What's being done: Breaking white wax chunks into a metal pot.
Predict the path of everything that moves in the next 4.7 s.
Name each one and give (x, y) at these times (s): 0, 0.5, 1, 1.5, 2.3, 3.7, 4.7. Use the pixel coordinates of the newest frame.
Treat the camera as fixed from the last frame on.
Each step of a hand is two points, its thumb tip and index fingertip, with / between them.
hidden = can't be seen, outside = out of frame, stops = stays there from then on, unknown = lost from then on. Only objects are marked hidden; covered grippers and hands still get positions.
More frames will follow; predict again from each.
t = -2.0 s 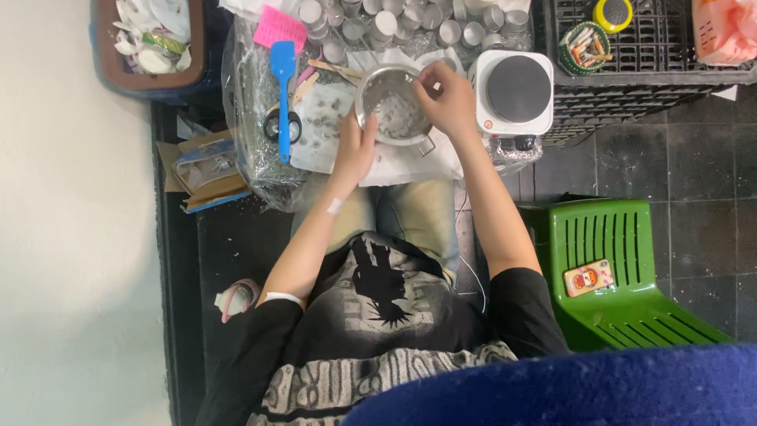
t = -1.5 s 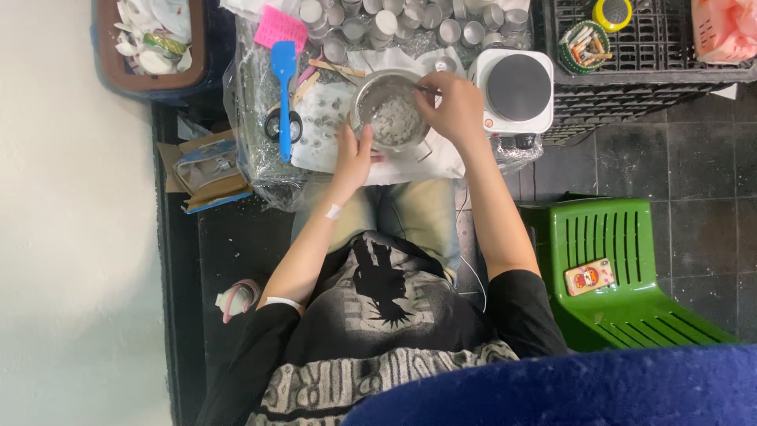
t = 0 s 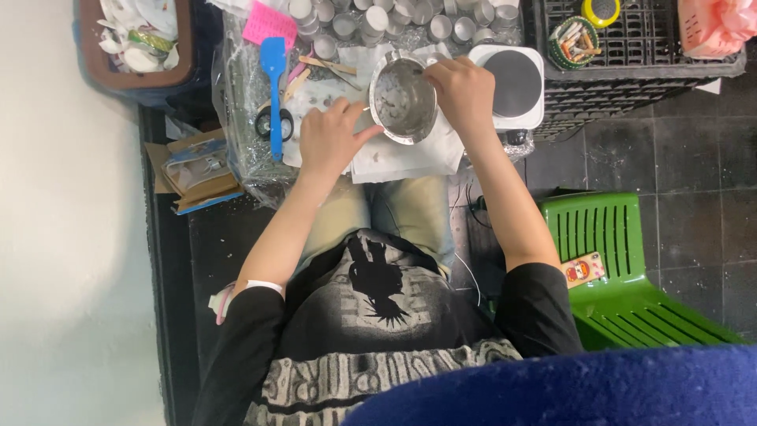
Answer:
small metal pot with wire handle: (403, 99) (411, 97) (414, 93) (421, 98) (422, 102) (416, 102) (413, 96)
thin metal scraping tool: (422, 75) (428, 81) (430, 71) (436, 82) (441, 70) (431, 76) (402, 79)
left hand: (381, 133)/(358, 111) (391, 133)/(371, 112) (395, 133)/(373, 112) (400, 133)/(381, 114) (400, 137)/(383, 116) (390, 136)/(377, 118) (381, 132)/(373, 114)
right hand: (429, 79)/(428, 77) (438, 84)/(434, 85) (440, 86)/(435, 87) (447, 82)/(442, 86) (450, 79)/(448, 82) (432, 87)/(433, 87) (409, 85)/(408, 80)

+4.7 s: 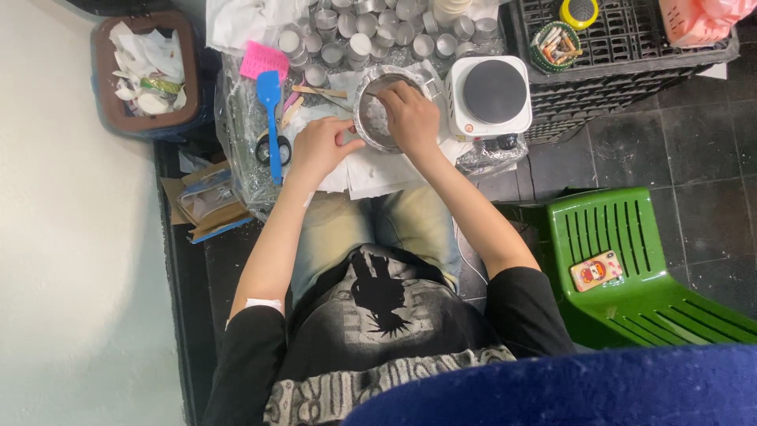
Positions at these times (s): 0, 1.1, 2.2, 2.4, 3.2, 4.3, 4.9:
small metal pot with wire handle: (389, 110) (385, 107) (375, 98) (372, 97) (373, 97) (392, 104) (388, 104)
thin metal scraping tool: (376, 96) hidden hidden hidden (378, 86) (412, 106) (405, 116)
right hand: (383, 100)/(382, 95) (401, 81)/(397, 78) (393, 74)/(388, 71) (393, 90)/(381, 84) (393, 88)/(378, 83) (420, 110)/(413, 109) (409, 123)/(401, 121)

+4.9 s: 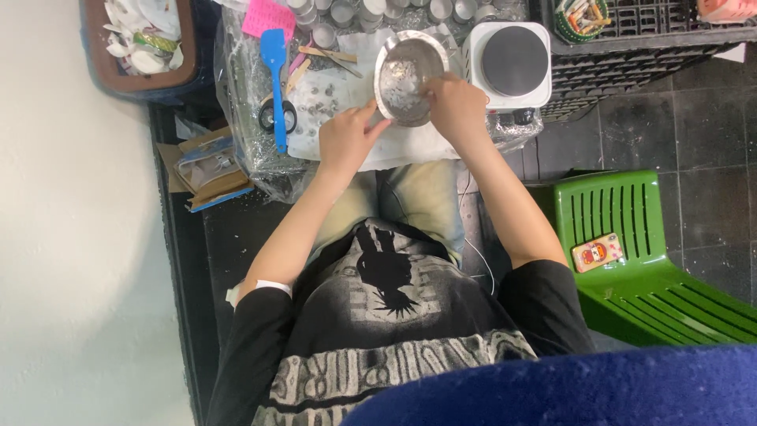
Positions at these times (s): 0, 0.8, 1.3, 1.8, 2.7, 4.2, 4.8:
small metal pot with wire handle: (409, 79) (393, 81) (389, 78) stops
thin metal scraping tool: (426, 93) (406, 85) (404, 85) (417, 66) (413, 73) (409, 68) (403, 68)
left hand: (388, 125)/(374, 103) (378, 128)/(364, 105) (374, 123)/(360, 101) (381, 155)/(382, 141) (375, 152)/(376, 149) (396, 77)/(388, 59) (386, 73)/(384, 70)
right hand: (430, 101)/(421, 99) (421, 92)/(410, 88) (420, 90)/(411, 88) (420, 72)/(413, 67) (421, 81)/(412, 72) (416, 76)/(421, 51) (416, 78)/(417, 68)

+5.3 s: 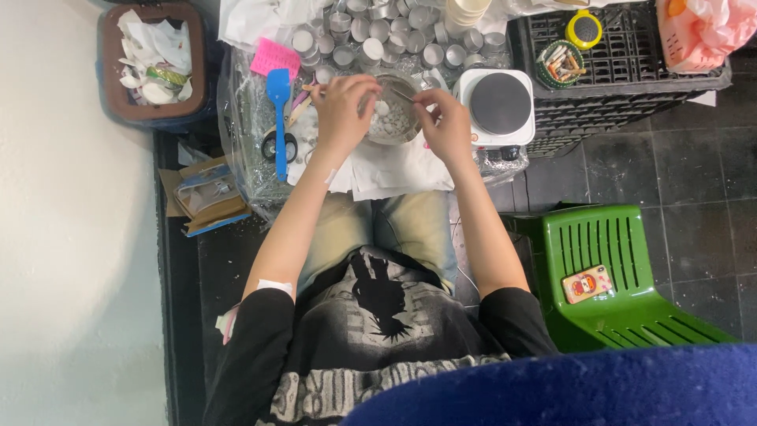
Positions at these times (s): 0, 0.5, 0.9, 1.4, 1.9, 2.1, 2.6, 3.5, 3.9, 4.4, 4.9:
thin metal scraping tool: (405, 98) (406, 105) (393, 112) (409, 112) (402, 108) (397, 111) (413, 90) (415, 83) (382, 76) (336, 111) (284, 134)
left hand: (375, 101)/(378, 94) (379, 124)/(373, 116) (377, 111)/(378, 108) (359, 118)/(360, 84) (383, 121)/(384, 111) (378, 125)/(382, 121) (343, 137)/(330, 108) (346, 169)/(342, 135) (348, 147)/(334, 118) (328, 125)/(329, 122) (357, 136)/(338, 110)
right hand: (416, 108)/(416, 100) (417, 113)/(412, 102) (405, 118)/(403, 110) (419, 116)/(428, 112) (411, 107)/(414, 98) (412, 104)/(411, 97) (418, 96)/(418, 91) (410, 79)/(414, 73) (388, 79)/(389, 71) (380, 96)/(378, 84) (388, 97)/(389, 83)

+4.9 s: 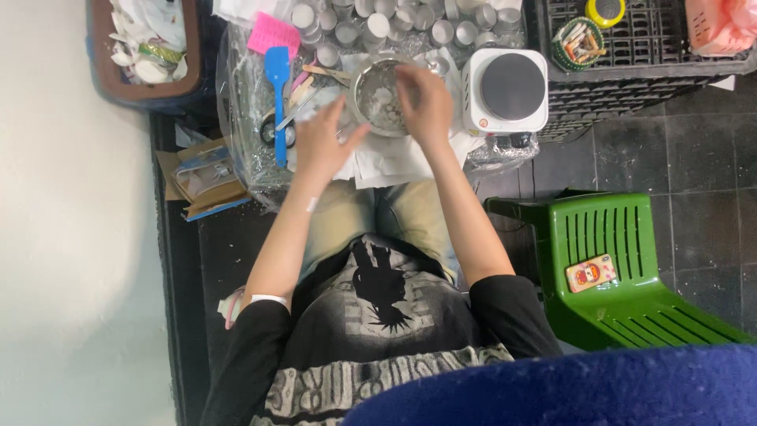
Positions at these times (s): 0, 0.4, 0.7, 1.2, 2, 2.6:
small aluminum tealight cup: hidden hidden hidden hidden (421, 18) (433, 53)
left hand: (366, 124)/(346, 97) (375, 143)/(354, 147) (378, 145)/(356, 147) (378, 143)/(354, 147) (377, 146)/(353, 150) (372, 140)/(349, 119)
right hand: (398, 84)/(399, 70) (403, 81)/(404, 64) (370, 44)/(377, 4) (379, 38)/outside (417, 29)/(418, 8) (447, 54)/(433, 40)

